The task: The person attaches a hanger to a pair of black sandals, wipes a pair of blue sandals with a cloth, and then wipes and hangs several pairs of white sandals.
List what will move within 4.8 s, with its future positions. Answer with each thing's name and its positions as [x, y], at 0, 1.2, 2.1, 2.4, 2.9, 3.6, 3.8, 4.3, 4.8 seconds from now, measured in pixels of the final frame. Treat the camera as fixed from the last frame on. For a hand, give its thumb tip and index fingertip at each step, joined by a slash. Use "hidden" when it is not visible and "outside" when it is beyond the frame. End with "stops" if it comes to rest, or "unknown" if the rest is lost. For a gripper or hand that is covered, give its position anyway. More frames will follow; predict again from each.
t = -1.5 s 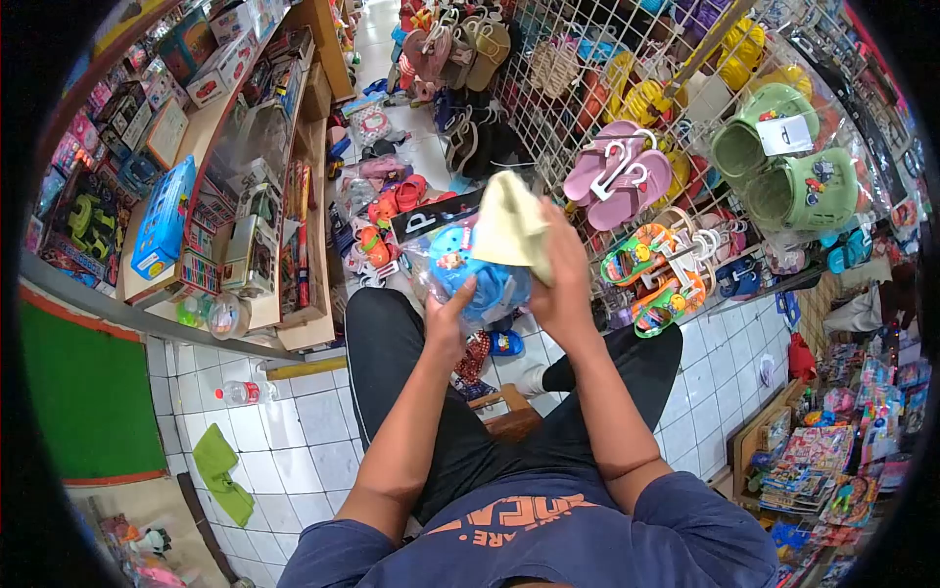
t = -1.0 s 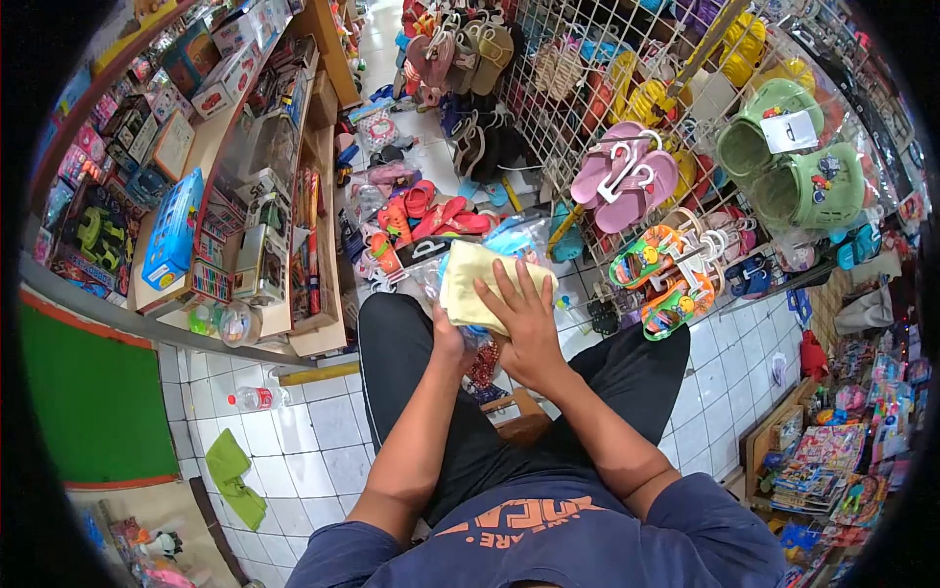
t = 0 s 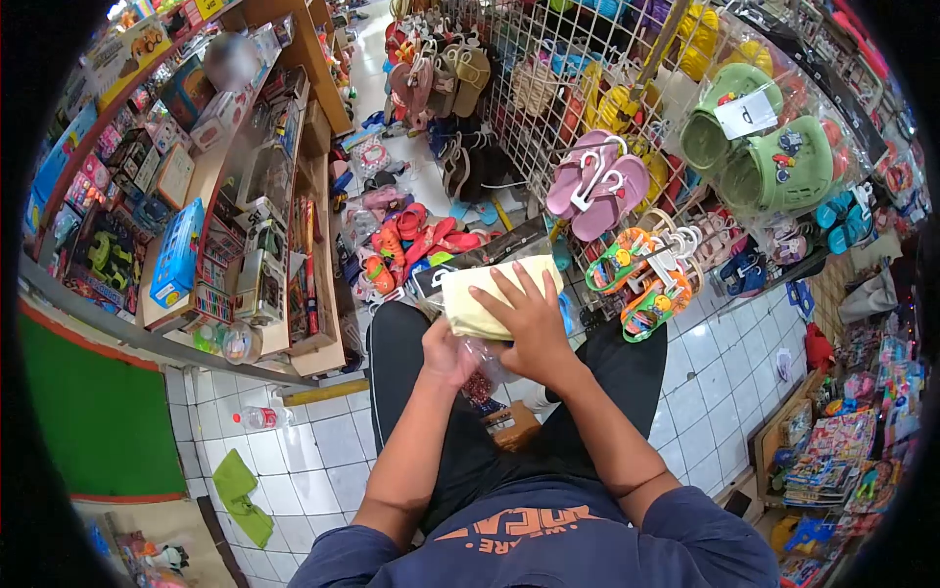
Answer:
blue sandals in plastic bag: [477, 301] [459, 296] [508, 302] [518, 325] [520, 334] [546, 336] [552, 337] [546, 335] [553, 328]
pale yellow cloth: [493, 297] [553, 299] [460, 341] [471, 325] [490, 301] [518, 291] [525, 293] [536, 323] [520, 300]
left hand: [450, 308]/[479, 288] [410, 285]/[441, 279] [414, 309]/[446, 297] [435, 286]/[421, 268] [496, 334]/[493, 276] [525, 336]/[535, 288] [532, 341]/[541, 293] [523, 360]/[542, 321] [527, 354]/[526, 299]
right hand: [498, 336]/[473, 289] [556, 315]/[556, 299] [540, 331]/[528, 290] [539, 331]/[517, 314] [555, 294]/[507, 299] [549, 303]/[523, 290] [551, 302]/[523, 290] [550, 287]/[517, 278] [552, 283]/[516, 275]

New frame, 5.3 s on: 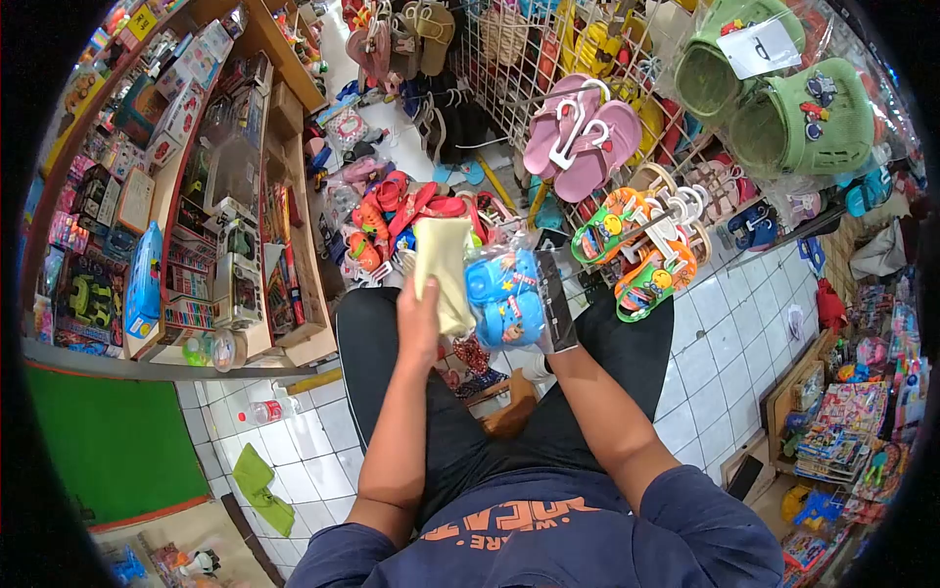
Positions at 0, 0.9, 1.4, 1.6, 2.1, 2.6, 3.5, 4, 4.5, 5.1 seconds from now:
blue sandals in plastic bag: [510, 297] [512, 286] [530, 305] [515, 301] [523, 329] [506, 309] [516, 312] [529, 310] [514, 303] [464, 320]
pale yellow cloth: [444, 270] [518, 315] [494, 290] [468, 305] [499, 294] [428, 274] [462, 285] [493, 300] [454, 302] [431, 292]
left hand: [434, 279]/[436, 263] [493, 352]/[506, 317] [489, 345]/[490, 296] [460, 321]/[458, 294] [497, 347]/[501, 297] [432, 315]/[425, 274] [473, 337]/[457, 285] [493, 355]/[491, 307] [442, 320]/[447, 293] [444, 310]/[448, 283]
right hand: [538, 267]/[503, 267] [528, 275]/[496, 274] [512, 271]/[488, 274] [514, 268]/[490, 272] [523, 276]/[492, 274] [519, 264]/[491, 271] [520, 281]/[493, 282] [528, 269]/[496, 280] [538, 261]/[507, 264] [450, 367]/[445, 291]

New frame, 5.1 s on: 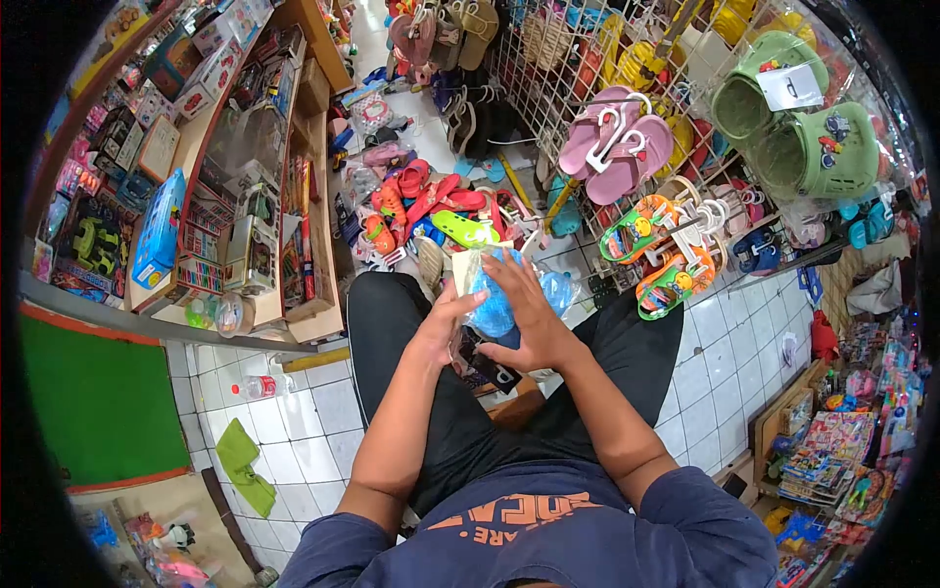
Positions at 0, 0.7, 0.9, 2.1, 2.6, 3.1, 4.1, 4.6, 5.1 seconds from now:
blue sandals in plastic bag: [499, 301] [506, 334] [515, 330] [426, 290] [459, 310] [464, 289] [423, 262] [496, 306] [485, 309]
pale yellow cloth: [466, 272] [502, 277] [502, 271] [542, 282] [482, 291] [522, 248] [524, 332] [559, 283] [544, 267]
left hand: [479, 290]/[481, 266] [459, 340]/[485, 274] [470, 321]/[487, 280] [376, 280]/[394, 272] [422, 291]/[437, 269] [424, 269]/[446, 264] [362, 275]/[388, 255] [473, 297]/[473, 276] [462, 271]/[466, 264]
right hand: [483, 345]/[488, 269] [540, 280]/[517, 280] [537, 269]/[513, 281] [577, 262]/[550, 258] [476, 303]/[479, 263] [514, 260]/[537, 225] [529, 307]/[527, 306] [560, 276]/[546, 270] [539, 281]/[542, 266]

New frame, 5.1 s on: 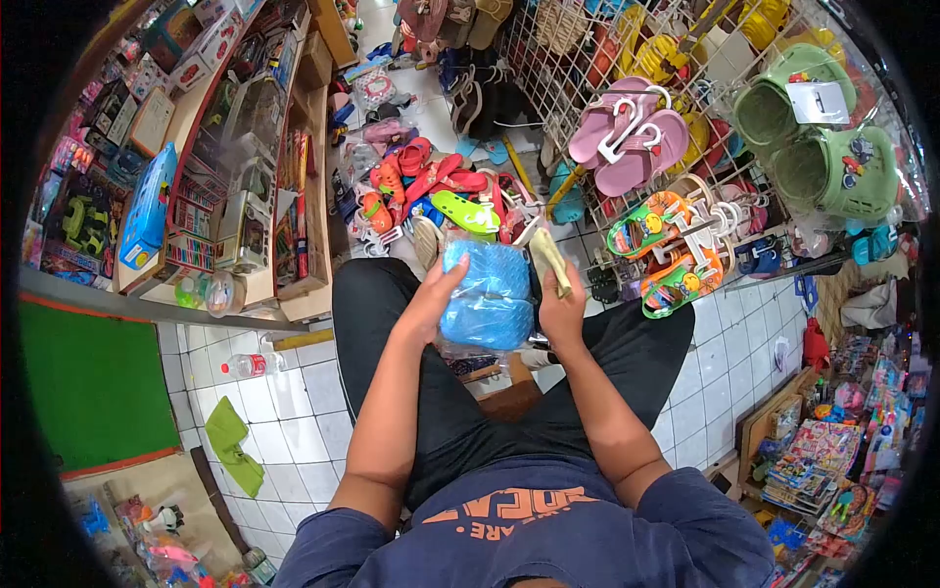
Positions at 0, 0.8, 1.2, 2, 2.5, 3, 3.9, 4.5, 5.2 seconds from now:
blue sandals in plastic bag: [486, 297] [452, 318] [465, 302] [413, 267] [456, 313] [414, 270] [471, 278] [474, 290] [488, 289]
pale yellow cloth: [549, 257] [503, 300] [555, 318] [492, 360] [481, 279] [500, 343] [599, 268] [590, 268] [585, 258]
left hand: [464, 258]/[468, 249] [440, 270]/[457, 265] [441, 266]/[449, 254] [349, 265]/[373, 247] [427, 274]/[438, 253] [356, 266]/[376, 248] [417, 252]/[441, 245] [425, 259]/[442, 253] [442, 255]/[456, 250]
right hand: [543, 271]/[547, 255] [529, 356]/[485, 330] [573, 334]/[552, 297] [515, 367]/[488, 340] [470, 321]/[452, 292] [508, 340]/[501, 315] [611, 292]/[617, 282] [606, 270]/[607, 283] [603, 255]/[596, 266]

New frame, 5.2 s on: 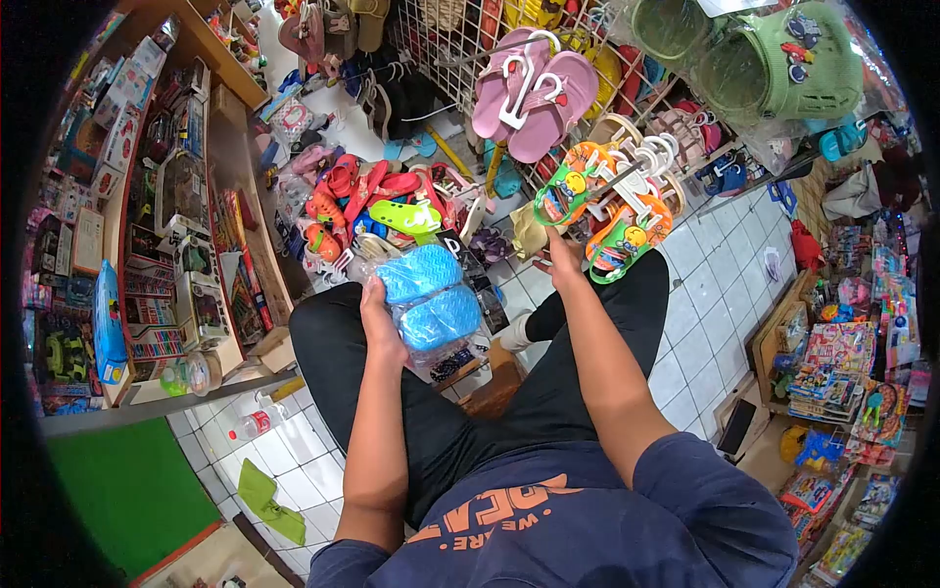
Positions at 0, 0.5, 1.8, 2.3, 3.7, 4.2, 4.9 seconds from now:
blue sandals in plastic bag: [429, 297] hidden [431, 297] [434, 296] [420, 286] [429, 314] [608, 347]
right hand: [546, 223]/[544, 235] [540, 221]/[542, 221] [549, 215]/[555, 238] [529, 227]/[564, 229] [440, 275]/[456, 281] [487, 322]/[490, 272] [777, 283]/[770, 244]

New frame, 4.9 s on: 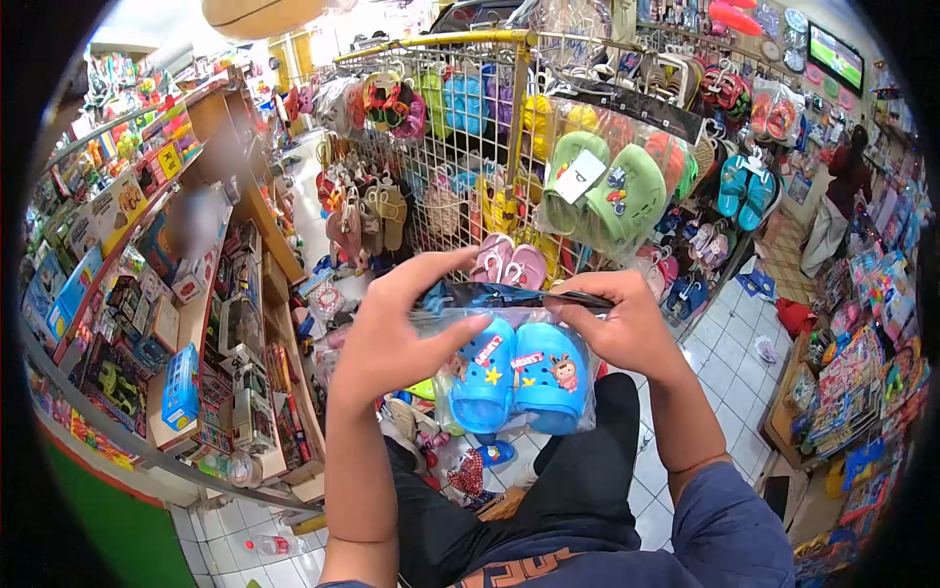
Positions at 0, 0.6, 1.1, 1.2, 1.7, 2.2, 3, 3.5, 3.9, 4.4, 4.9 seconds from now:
blue sandals in plastic bag: [517, 367] [527, 290] [546, 294] [546, 298] [527, 210] [519, 166] [552, 180] [585, 176] [586, 175] [586, 175] hidden
left hand: [479, 318]/[467, 245] [537, 224]/[531, 216] [558, 221]/[554, 218] [563, 223]/[557, 221] [542, 110]/[531, 99] [530, 55]/[518, 47] [561, 96]/[550, 81] [606, 144]/[550, 99] [589, 176]/[541, 114] [451, 368]/[458, 343] [445, 434]/[425, 419]
right hand: [559, 308]/[551, 297] [614, 248]/[612, 251] [584, 219]/[582, 212] [582, 221]/[581, 214] [572, 103]/[570, 112] [562, 58]/[560, 73] [588, 93]/[595, 107] [654, 136]/[683, 108] [574, 302]/[584, 287] [450, 425]/[449, 420] [475, 459]/[482, 453]

